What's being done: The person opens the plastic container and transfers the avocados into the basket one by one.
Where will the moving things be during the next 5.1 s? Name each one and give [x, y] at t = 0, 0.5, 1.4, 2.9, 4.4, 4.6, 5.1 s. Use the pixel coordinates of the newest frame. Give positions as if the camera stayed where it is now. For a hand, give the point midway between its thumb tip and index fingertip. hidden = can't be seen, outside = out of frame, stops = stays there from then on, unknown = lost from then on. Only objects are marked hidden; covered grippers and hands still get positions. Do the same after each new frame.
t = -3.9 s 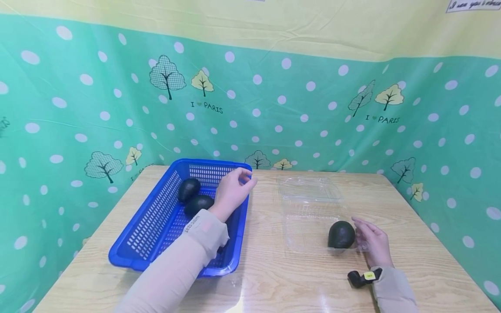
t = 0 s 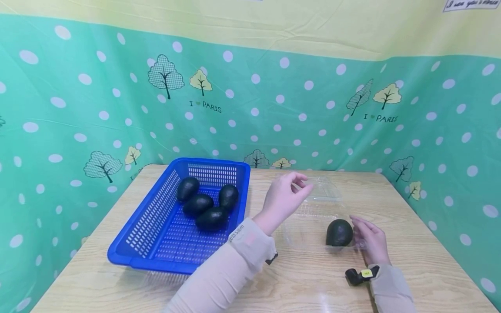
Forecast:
left hand: [309, 183] [314, 189] [328, 198] [334, 216] [343, 227] [344, 228] [346, 232]

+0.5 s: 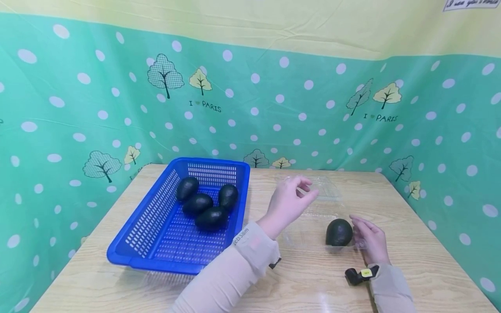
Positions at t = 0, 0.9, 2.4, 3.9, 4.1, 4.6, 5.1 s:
left hand: [314, 188] [328, 198] [334, 215] [343, 226] [344, 227] [346, 232] [347, 233]

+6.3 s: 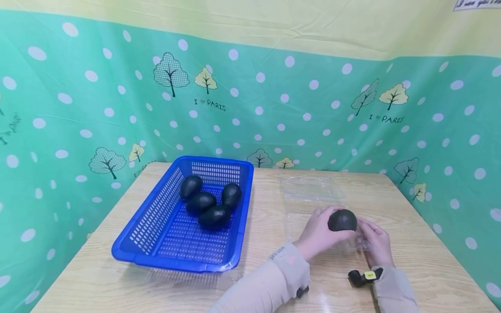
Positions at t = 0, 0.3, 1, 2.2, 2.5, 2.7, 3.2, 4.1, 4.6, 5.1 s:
dark green avocado: [342, 222] [339, 217] [336, 207] [329, 189] [325, 183] [322, 179] [310, 172] [280, 163] [266, 160] [255, 157]
left hand: [350, 222] [346, 217] [342, 205] [336, 185] [332, 179] [328, 175] [316, 167] [283, 156] [269, 151] [257, 148]

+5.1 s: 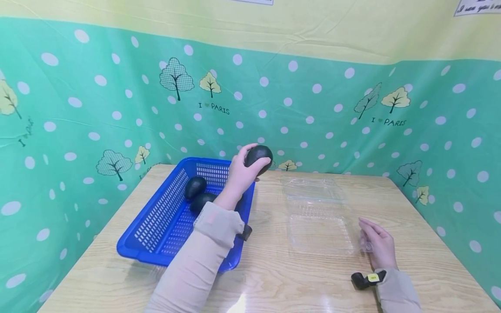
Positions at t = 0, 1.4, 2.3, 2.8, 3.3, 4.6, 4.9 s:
dark green avocado: [258, 159] [243, 160] [232, 172] [222, 177] [218, 182] [209, 187] [208, 190]
left hand: [261, 150] [244, 151] [232, 166] [222, 173] [218, 178] [208, 185] [205, 187]

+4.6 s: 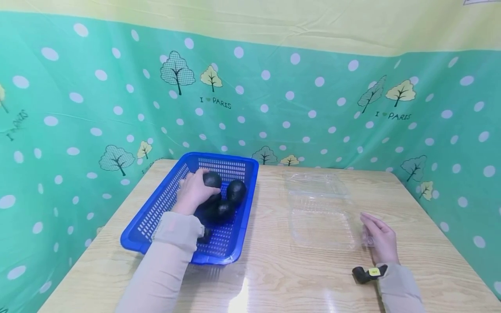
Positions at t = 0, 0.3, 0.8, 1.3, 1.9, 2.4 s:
dark green avocado: [211, 183] [209, 186] [208, 188] [209, 194] [204, 200] [203, 204]
left hand: [209, 180] [207, 183] [205, 185] [204, 194] [202, 201] [202, 207]

